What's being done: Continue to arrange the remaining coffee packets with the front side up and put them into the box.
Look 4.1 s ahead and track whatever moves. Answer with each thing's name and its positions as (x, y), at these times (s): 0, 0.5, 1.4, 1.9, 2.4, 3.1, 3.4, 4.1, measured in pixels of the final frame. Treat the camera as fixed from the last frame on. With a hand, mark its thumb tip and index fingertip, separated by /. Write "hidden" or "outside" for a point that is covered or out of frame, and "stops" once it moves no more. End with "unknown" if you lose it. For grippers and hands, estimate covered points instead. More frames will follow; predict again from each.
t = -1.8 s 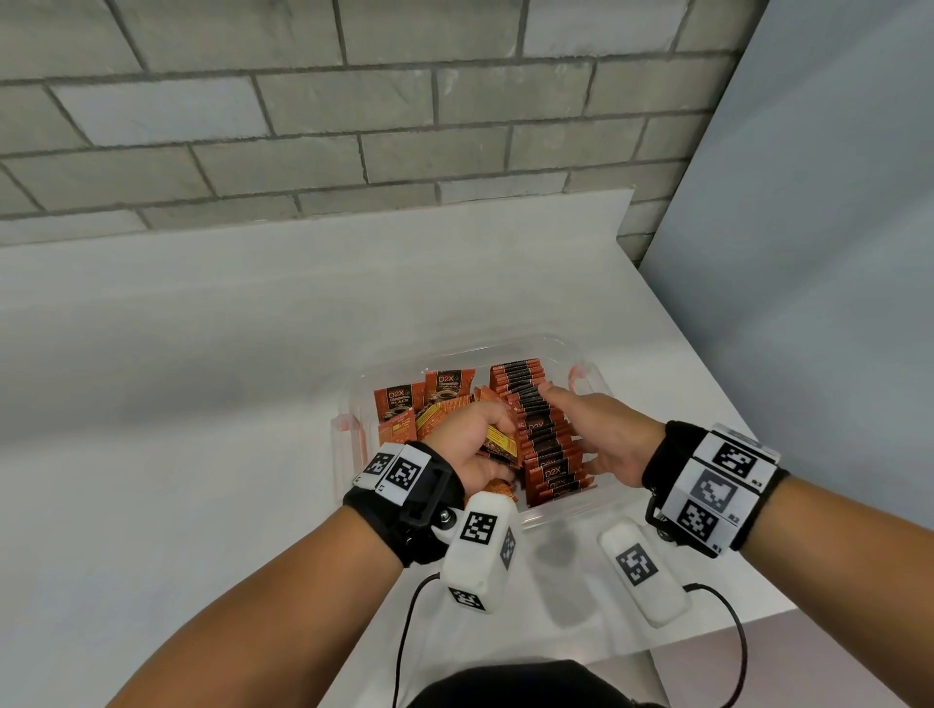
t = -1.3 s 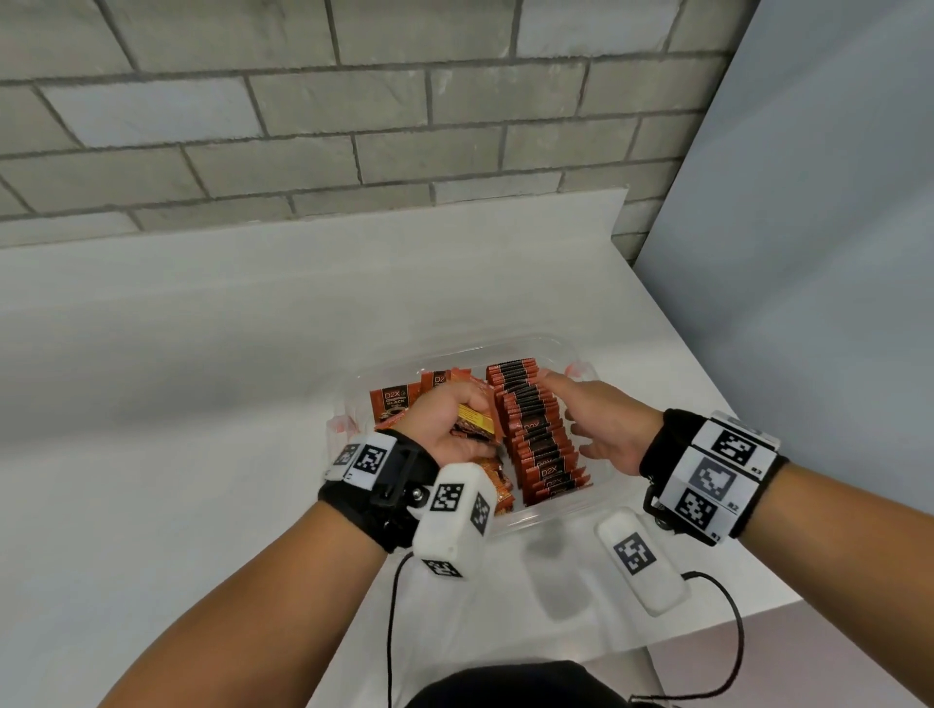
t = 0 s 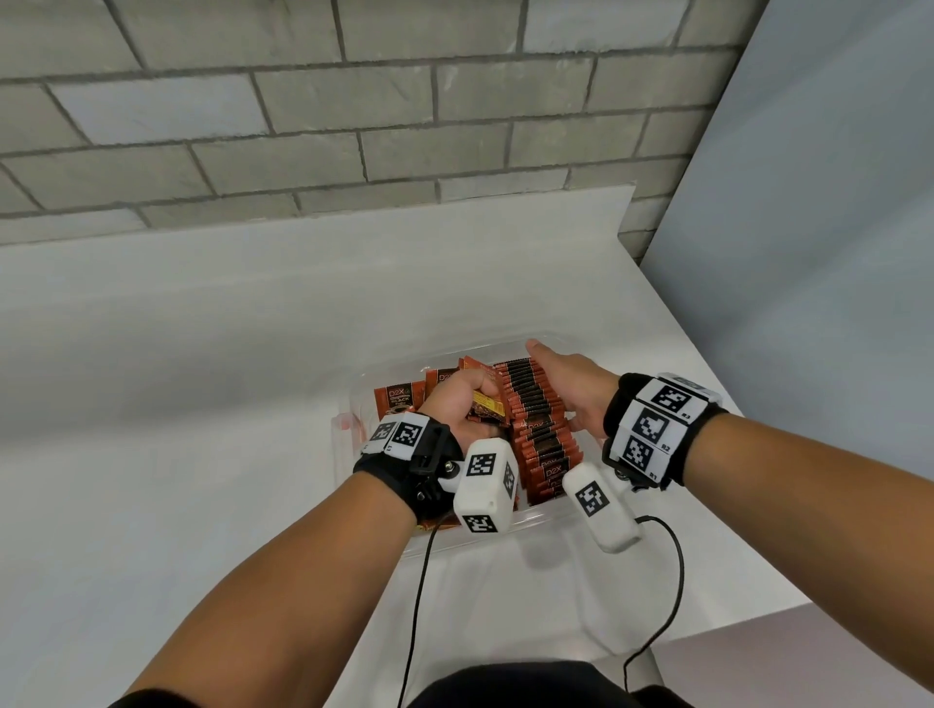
stack of orange coffee packets: (487, 400) (365, 373) (311, 434) (311, 433) (309, 431) (282, 420) (270, 397) (363, 401)
small bunch of orange coffee packets: hidden hidden hidden (455, 482) (451, 483) (479, 461) (478, 416) (440, 401)
left hand: (497, 399)/(507, 386) (386, 379)/(405, 343) (345, 436)/(341, 397) (343, 435)/(341, 397) (343, 434)/(340, 399) (322, 415)/(315, 385) (312, 375)/(304, 348) (416, 404)/(419, 373)
right hand: (527, 338)/(521, 383) (556, 320)/(561, 339) (404, 439)/(416, 458) (416, 440)/(426, 456) (441, 482)/(441, 467) (467, 460)/(447, 428) (465, 409)/(453, 372) (430, 383)/(441, 339)

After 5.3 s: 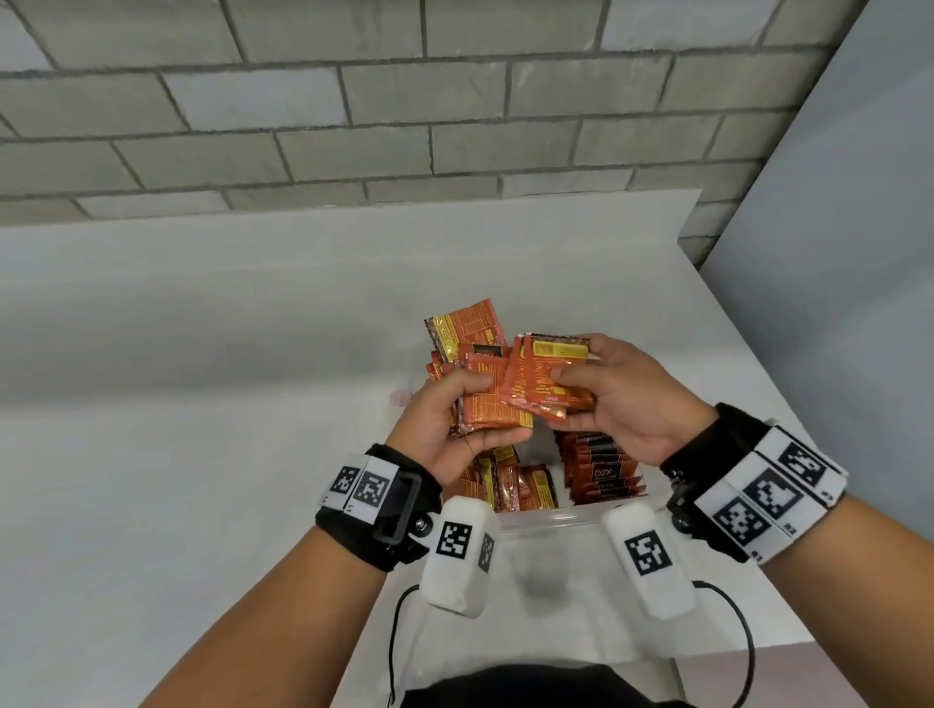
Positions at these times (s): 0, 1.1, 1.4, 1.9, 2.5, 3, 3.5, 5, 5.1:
stack of orange coffee packets: (470, 371) (485, 368) (476, 368) (479, 368) (485, 375) (478, 375) (468, 358) (502, 406) (502, 404)
small bunch of orange coffee packets: (549, 374) (553, 394) (561, 387) (560, 388) (568, 380) (560, 383) (539, 386) hidden hidden
left hand: (498, 378)/(506, 364) (502, 380)/(516, 366) (490, 375)/(504, 366) (518, 400)/(513, 368) (501, 377)/(514, 369) (487, 374)/(502, 360) (493, 354)/(491, 339) (514, 390)/(535, 375) (517, 388)/(531, 375)
right hand: (546, 369)/(542, 346) (546, 393)/(542, 376) (560, 383)/(551, 367) (552, 383)/(548, 365) (558, 378)/(551, 358) (554, 385)/(539, 366) (534, 386)/(522, 375) (501, 404)/(521, 308) (494, 439)/(511, 292)

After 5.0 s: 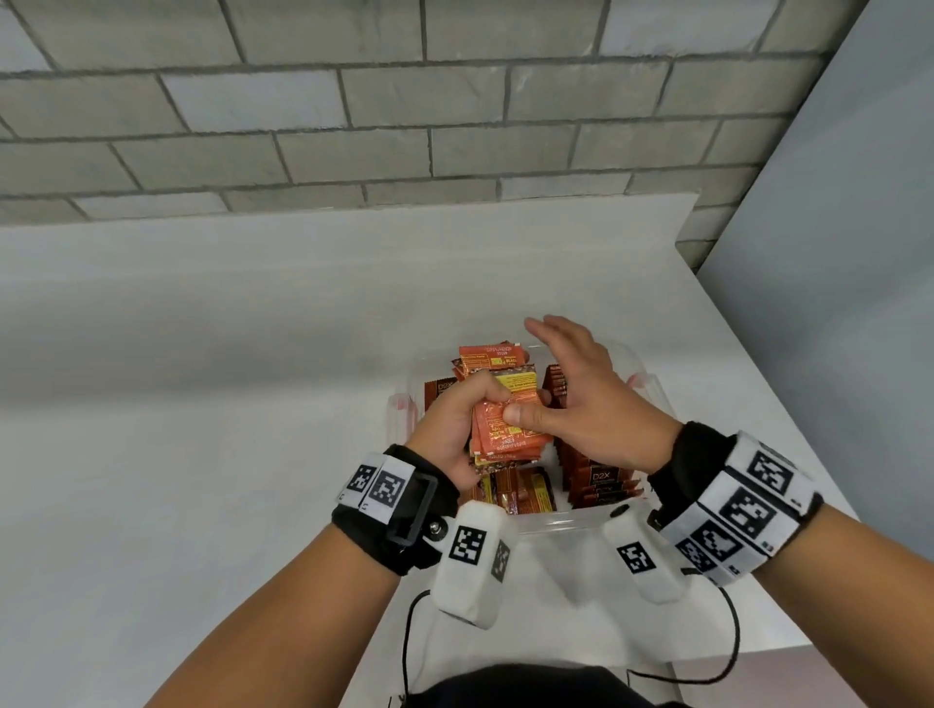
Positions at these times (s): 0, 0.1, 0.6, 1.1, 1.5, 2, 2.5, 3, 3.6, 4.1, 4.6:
stack of orange coffee packets: (501, 409) (501, 407) (501, 397) (502, 386) (497, 392) (487, 398) (354, 376) (353, 386) stops
loose pile of orange coffee packets: (512, 488) (512, 488) (512, 488) (512, 488) (512, 488) (512, 488) (512, 488) (449, 441) (445, 443) (452, 446) (455, 450)
left hand: (513, 393)/(534, 378) (516, 391)/(530, 378) (511, 365)/(534, 363) (513, 361)/(538, 357) (513, 373)/(537, 370) (522, 378)/(534, 367) (382, 361)/(388, 360) (383, 370)/(388, 369) stops
right hand: (500, 407)/(520, 311) (493, 442)/(510, 296) (488, 449)/(474, 317) (488, 449)/(489, 294) (482, 454)/(480, 300) (467, 462)/(475, 296) (525, 305)/(530, 348) (494, 327)/(513, 359) (453, 343)/(472, 379) (449, 351)/(473, 388) (442, 380)/(455, 430)

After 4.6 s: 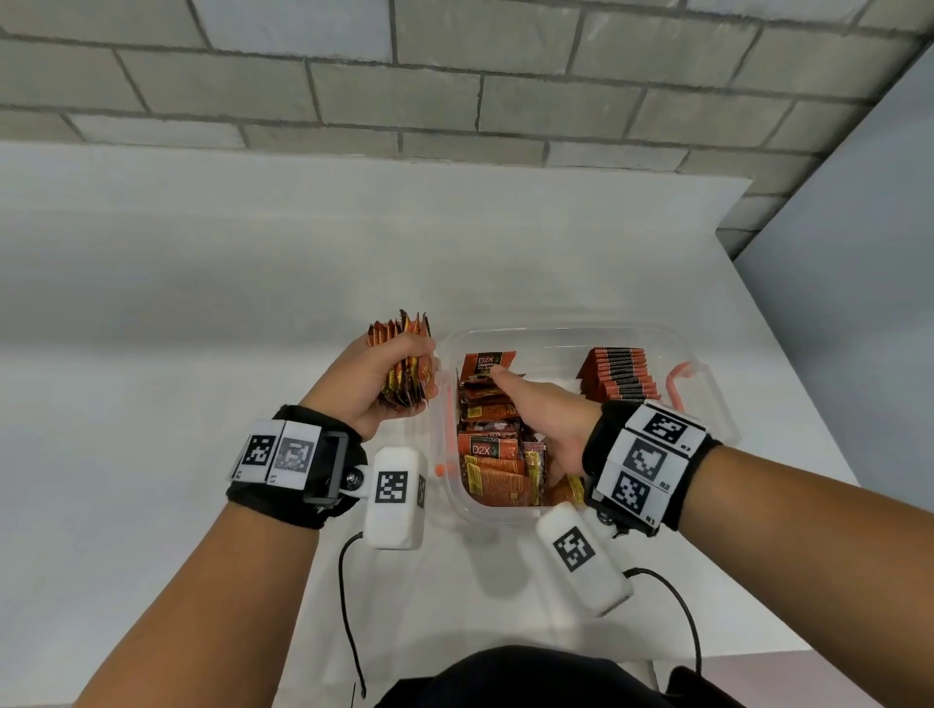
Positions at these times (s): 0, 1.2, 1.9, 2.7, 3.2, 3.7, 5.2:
stack of orange coffee packets: (401, 359) (403, 363) (391, 357) (584, 398) (550, 379) (527, 368) (422, 362)
single orange coffee packet: hidden hidden hidden (639, 367) (596, 383) (585, 381) (556, 372)
left hand: (434, 343)/(436, 347) (437, 345)/(436, 350) (419, 337)/(432, 338) (642, 392)/(612, 349) (585, 360)/(579, 326) (571, 390)/(565, 315) (443, 356)/(453, 328)
right hand: (491, 360)/(494, 413) (506, 371)/(519, 408) (539, 349)/(542, 366) (629, 361)/(643, 327) (614, 428)/(576, 382) (603, 352)/(595, 345) (578, 349)/(565, 356)

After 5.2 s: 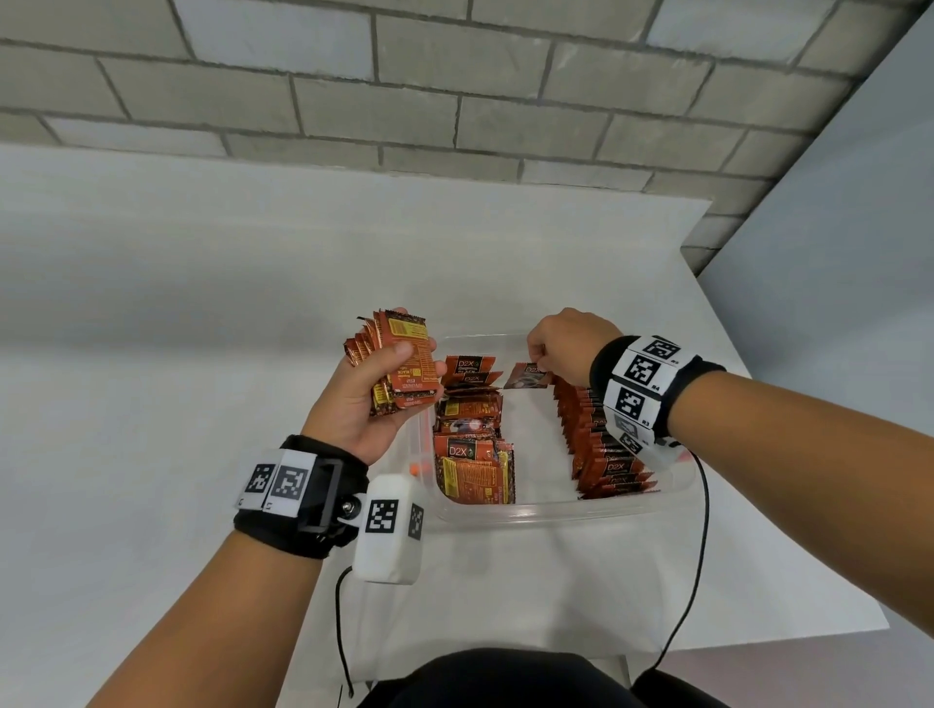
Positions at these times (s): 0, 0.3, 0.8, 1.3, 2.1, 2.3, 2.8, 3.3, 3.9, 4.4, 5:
stack of orange coffee packets: (395, 361) (397, 357) (421, 359) (480, 381) (482, 368) (460, 352) (406, 334) (398, 338) (398, 341) (400, 341) (442, 351)
single orange coffee packet: (407, 350) (409, 346) (432, 352) (523, 353) (526, 381) (543, 358) (532, 368) (525, 372) (526, 372) (526, 372) (540, 378)
single orange coffee packet: hidden hidden hidden hidden hidden (477, 350) (417, 332) (408, 336) (409, 339) (411, 340) (450, 348)
left hand: (415, 353)/(426, 330) (416, 350)/(428, 326) (435, 351)/(447, 320) (510, 356)/(522, 337) (517, 374)/(516, 320) (501, 332)/(483, 304) (417, 319)/(421, 290) (411, 320)/(412, 293) (410, 322)/(414, 295) (412, 323)/(416, 298) (466, 339)/(464, 303)
right hand: (548, 355)/(537, 361) (551, 346)/(553, 351) (496, 305)/(511, 318) (520, 351)/(524, 309) (531, 352)/(521, 318) (551, 337)/(536, 325) (554, 348)/(550, 350) (547, 349)/(540, 360) (557, 341)/(554, 357) (555, 342)/(547, 352) (521, 322)/(517, 303)

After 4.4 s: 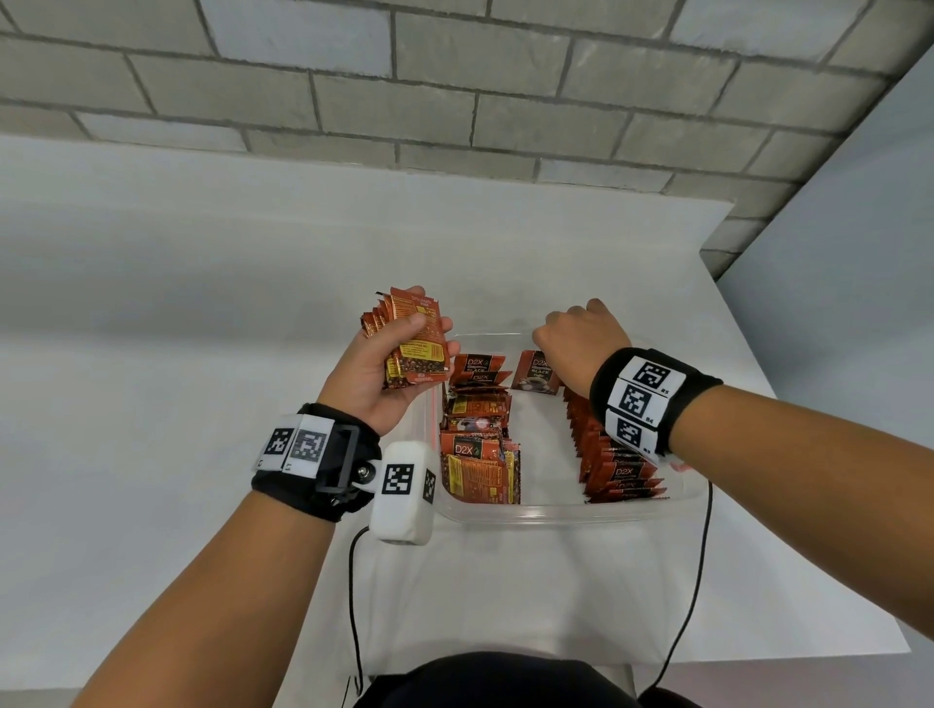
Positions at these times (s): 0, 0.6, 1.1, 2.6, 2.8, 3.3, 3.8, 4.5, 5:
stack of orange coffee packets: (409, 337) (449, 348) (508, 368) (467, 344) (439, 351) (434, 357) (439, 355) (471, 357) (493, 369)
single orange coffee packet: (419, 336) (456, 344) (566, 313) (544, 344) (549, 379) (533, 375) (531, 377) (548, 385) (548, 385)
single orange coffee packet: hidden hidden hidden (482, 344) (454, 351) (449, 356) (454, 354) (489, 352) (557, 349)
left hand: (420, 319)/(426, 295) (474, 336)/(473, 300) (527, 331)/(536, 320) (504, 341)/(486, 295) (468, 337)/(454, 303) (464, 336)/(451, 306) (467, 339)/(457, 307) (495, 345)/(495, 301) (535, 333)/(523, 305)
right hand: (566, 342)/(558, 353) (530, 320)/(527, 302) (563, 334)/(581, 320) (566, 339)/(568, 332) (568, 368)/(564, 367) (566, 352)/(556, 360) (568, 350)/(561, 363) (516, 332)/(515, 295) (573, 319)/(558, 311)

